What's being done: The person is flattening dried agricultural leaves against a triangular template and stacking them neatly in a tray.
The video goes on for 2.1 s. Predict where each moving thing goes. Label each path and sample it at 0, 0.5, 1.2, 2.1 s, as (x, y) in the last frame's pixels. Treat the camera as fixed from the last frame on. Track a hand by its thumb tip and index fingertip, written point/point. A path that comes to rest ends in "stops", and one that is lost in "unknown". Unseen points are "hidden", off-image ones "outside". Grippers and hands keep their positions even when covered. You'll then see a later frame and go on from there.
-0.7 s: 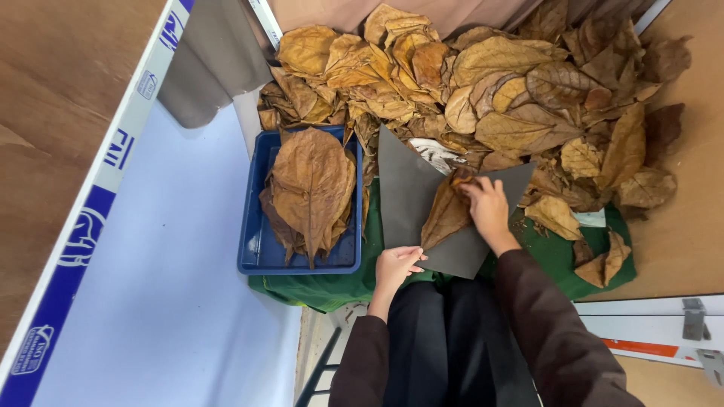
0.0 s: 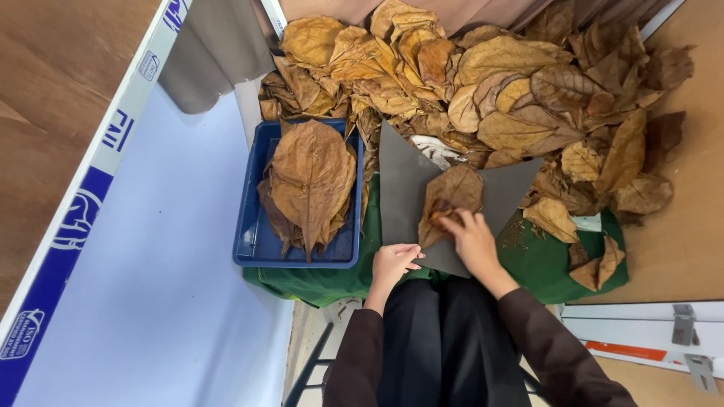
small brown wiping rag: (443, 213) (471, 180) (475, 183) (469, 183)
right hand: (455, 230)/(443, 222) (478, 196)/(461, 184) (479, 201)/(467, 189) (473, 201)/(462, 187)

